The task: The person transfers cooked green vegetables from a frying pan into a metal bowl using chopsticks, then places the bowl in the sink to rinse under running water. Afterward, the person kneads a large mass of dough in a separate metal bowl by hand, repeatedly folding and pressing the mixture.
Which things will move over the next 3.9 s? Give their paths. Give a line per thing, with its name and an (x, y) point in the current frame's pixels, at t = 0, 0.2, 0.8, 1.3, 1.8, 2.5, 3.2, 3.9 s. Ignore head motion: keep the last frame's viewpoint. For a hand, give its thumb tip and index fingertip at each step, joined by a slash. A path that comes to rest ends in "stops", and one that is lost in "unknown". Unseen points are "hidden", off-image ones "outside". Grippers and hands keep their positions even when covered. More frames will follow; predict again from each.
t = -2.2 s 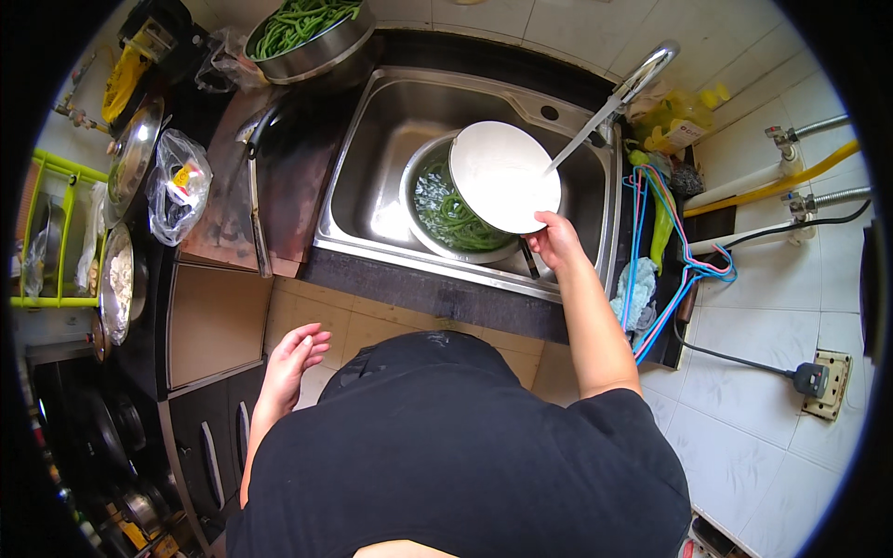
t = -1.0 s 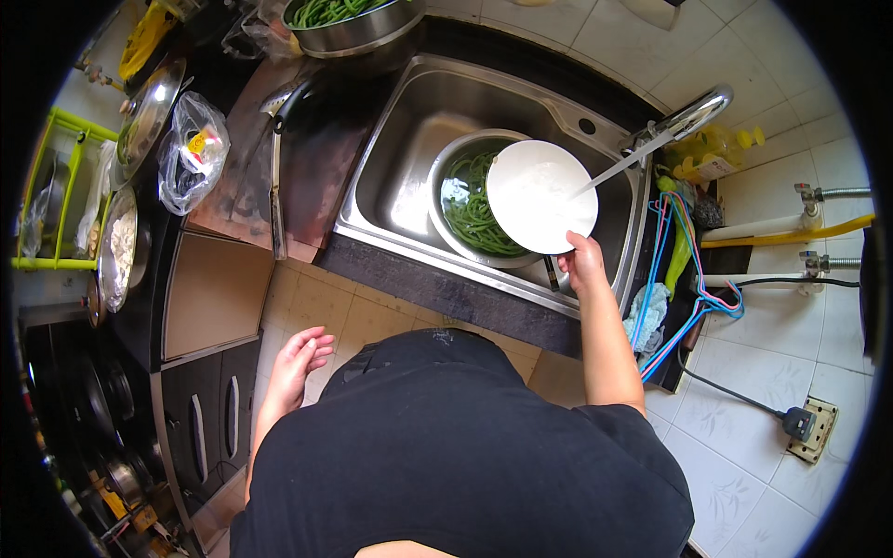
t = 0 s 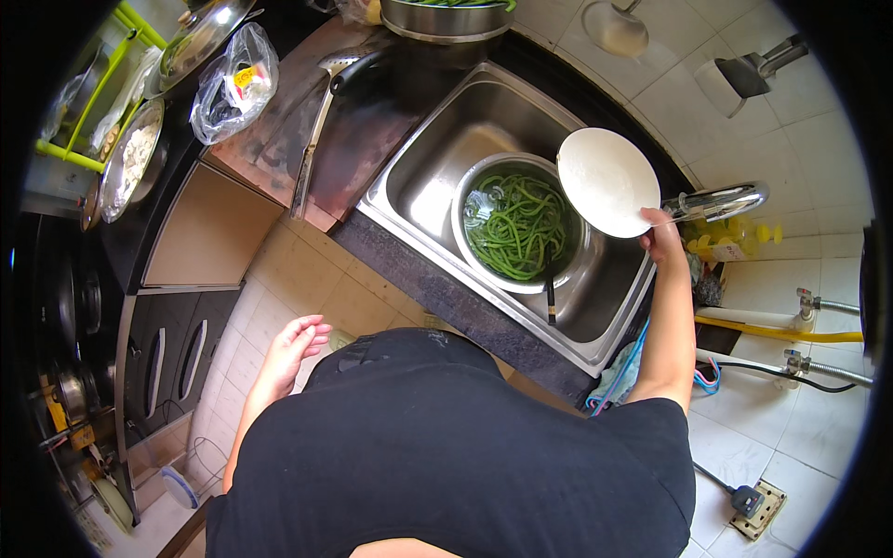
white shallow bowl: (608, 181) (589, 192) (455, 217) (225, 230) (115, 296) (104, 273) (109, 259) (104, 258)
left hand: (313, 327)/(321, 319) (311, 329)/(320, 320) (289, 332)/(301, 322) (212, 352)/(222, 336) (140, 329)/(147, 315) (124, 306)/(127, 300) (118, 287)/(126, 278) (137, 243)/(149, 239)
right hand: (643, 207)/(639, 213) (627, 220)/(619, 224) (526, 248)/(513, 250) (283, 225)/(283, 232) (155, 271)/(161, 277) (188, 220)/(202, 212) (233, 246)/(250, 241) (460, 204)/(466, 219)

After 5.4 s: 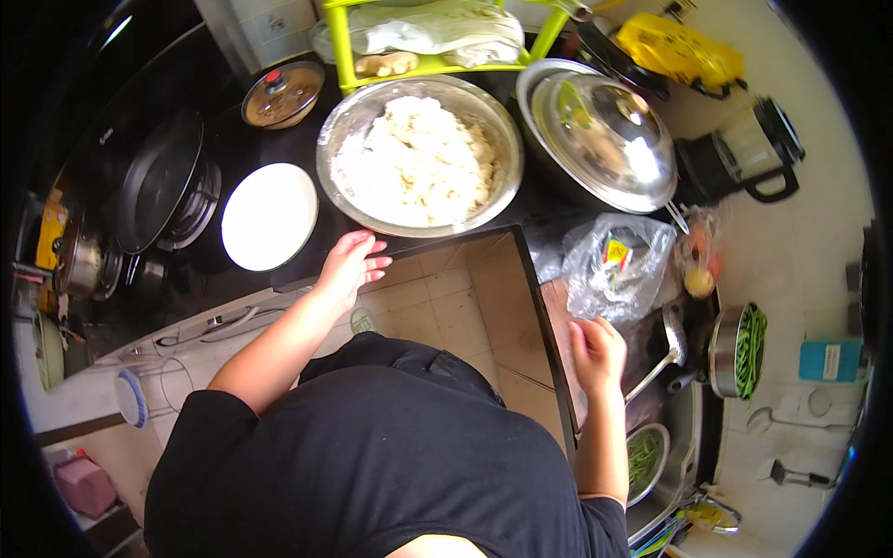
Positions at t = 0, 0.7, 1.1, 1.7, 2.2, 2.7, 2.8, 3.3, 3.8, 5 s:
shaggy white dough: (419, 163) (419, 163) (415, 168) (415, 170) (427, 178) (419, 184) (419, 182) (433, 188) (415, 185) (399, 174)
left hand: (370, 237)/(372, 235) (368, 223)/(377, 227) (362, 223)/(371, 228) (365, 221)/(372, 226) (364, 210)/(341, 198) (364, 211)/(344, 202) (364, 210)/(342, 202) (363, 209)/(339, 202) (362, 205)/(344, 196) (354, 208)/(334, 195)
right hand: (574, 326)/(576, 326) (414, 202)/(399, 195) (374, 179)/(362, 167) (404, 194)/(383, 183) (412, 134)/(428, 110) (412, 196)/(403, 196) (407, 182)/(403, 180) (400, 128)/(421, 137) (448, 192)/(430, 187) (401, 182)/(409, 151)

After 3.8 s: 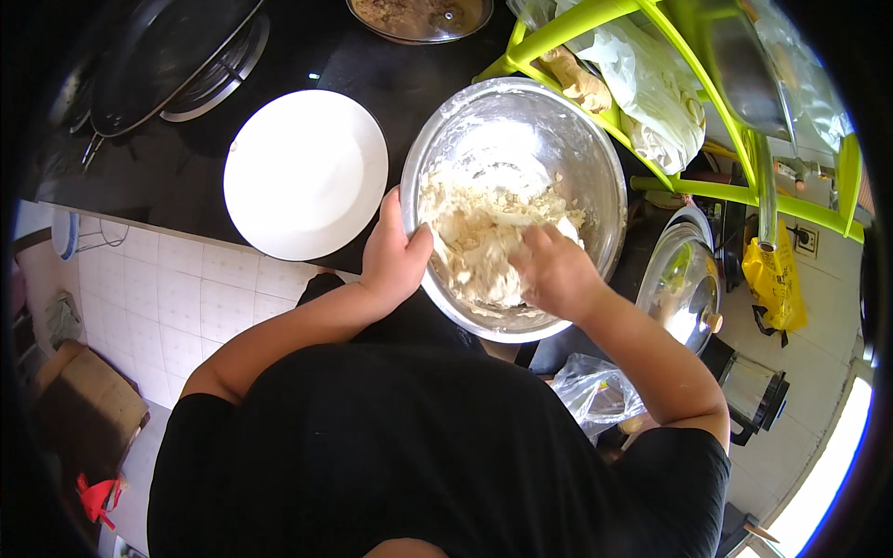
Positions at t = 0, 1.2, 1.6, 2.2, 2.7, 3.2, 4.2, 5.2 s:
white shallow bowl: (306, 174) (306, 174) (306, 174) (306, 174) (306, 174) (305, 157) (305, 113) (305, 113)
shaggy white dough: (495, 241) (488, 218) (486, 213) (485, 214) (489, 212) (490, 210) (469, 213) (474, 218)
left hand: (425, 225)/(409, 189) (414, 220)/(398, 180) (415, 228)/(404, 188) (422, 227)/(402, 186) (433, 232)/(414, 200) (307, 226)/(328, 214) (427, 153)/(415, 127) (419, 159)/(413, 125)
right hand: (523, 280)/(510, 260) (485, 227)/(513, 189) (475, 230)/(478, 211) (563, 163)/(555, 169) (464, 157)/(488, 127) (470, 148)/(486, 127) (500, 157)/(502, 141) (500, 149)/(497, 146)

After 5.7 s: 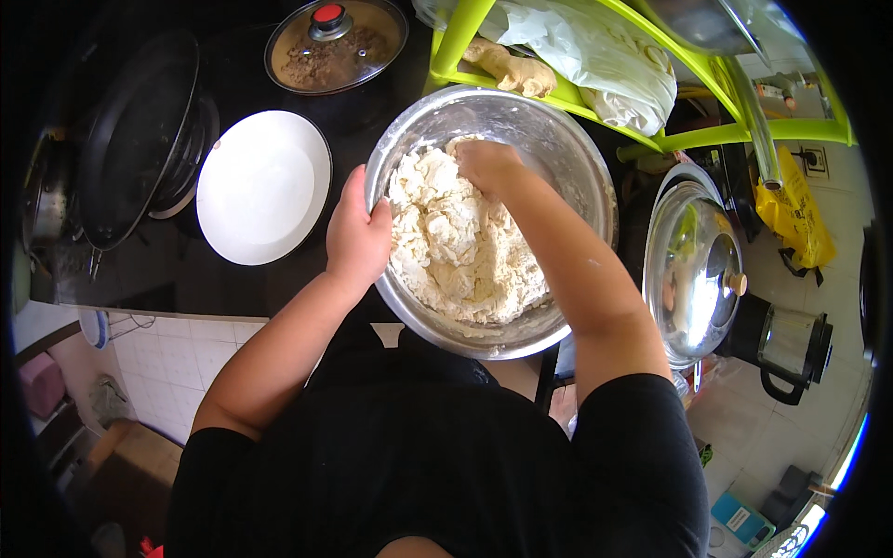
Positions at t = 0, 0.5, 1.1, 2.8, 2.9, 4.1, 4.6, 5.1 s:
shaggy white dough: (462, 234) (458, 229) (474, 220) (468, 213) (469, 211) (491, 216) (497, 207) (482, 214)
right hand: (465, 160)/(468, 163) (414, 155)/(434, 159) (509, 177)/(533, 138) (475, 265)/(451, 255) (490, 257)/(466, 247) (575, 215)/(555, 204) (538, 204)/(539, 181) (487, 171)/(534, 131)

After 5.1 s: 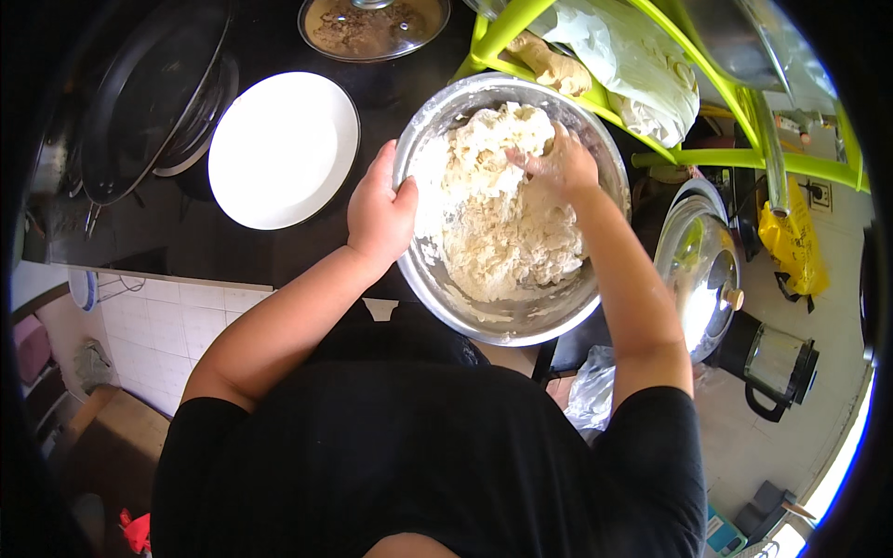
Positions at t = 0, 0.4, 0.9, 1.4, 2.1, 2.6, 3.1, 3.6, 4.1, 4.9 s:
shaggy white dough: (498, 199) (480, 217) (495, 219) (502, 198) (499, 199) (509, 203) (491, 203) (498, 198) (500, 198) (509, 191)
right hand: (509, 159)/(556, 125) (463, 180)/(471, 159) (471, 252)/(460, 195) (563, 155)/(562, 129) (507, 267)/(568, 224) (582, 220)/(594, 200) (542, 203)/(548, 160) (545, 182)/(536, 142) (559, 266)/(557, 225) (491, 278)/(485, 232)

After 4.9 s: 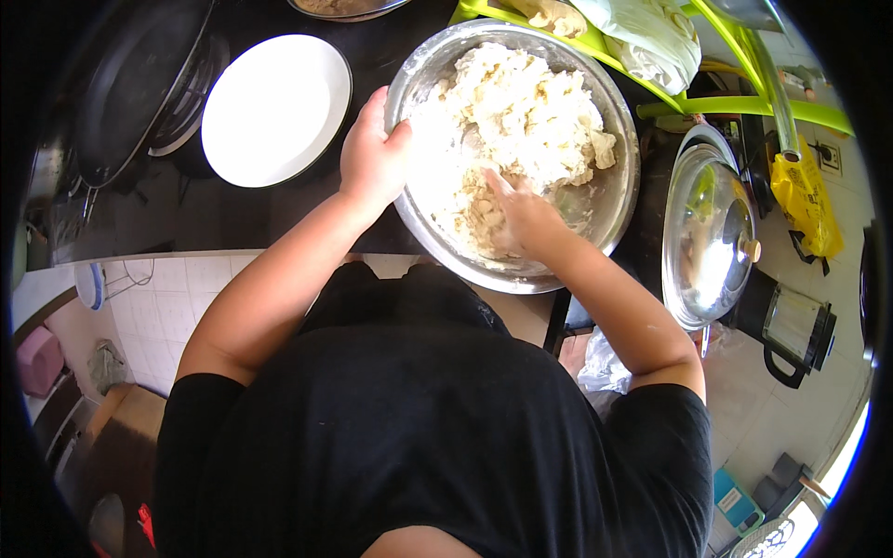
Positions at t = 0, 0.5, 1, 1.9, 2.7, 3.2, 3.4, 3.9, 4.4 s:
white shallow bowl: (276, 110) (276, 110) (276, 110) (276, 110) (276, 110) (276, 110) (276, 110) (270, 111) (250, 128)
left hand: (409, 121)/(392, 90) (403, 120)/(387, 88) (398, 119)/(382, 89) (405, 120)/(386, 89) (408, 119)/(389, 90) (405, 118)/(388, 90) (382, 127)/(371, 113) (278, 161)/(292, 151) (254, 194)/(268, 174)
right hand: (496, 229)/(488, 183) (447, 185)/(429, 146) (448, 168)/(426, 136) (490, 203)/(464, 178) (560, 196)/(566, 185) (433, 165)/(420, 147) (484, 203)/(467, 186) (497, 208)/(479, 192) (532, 210)/(521, 196)

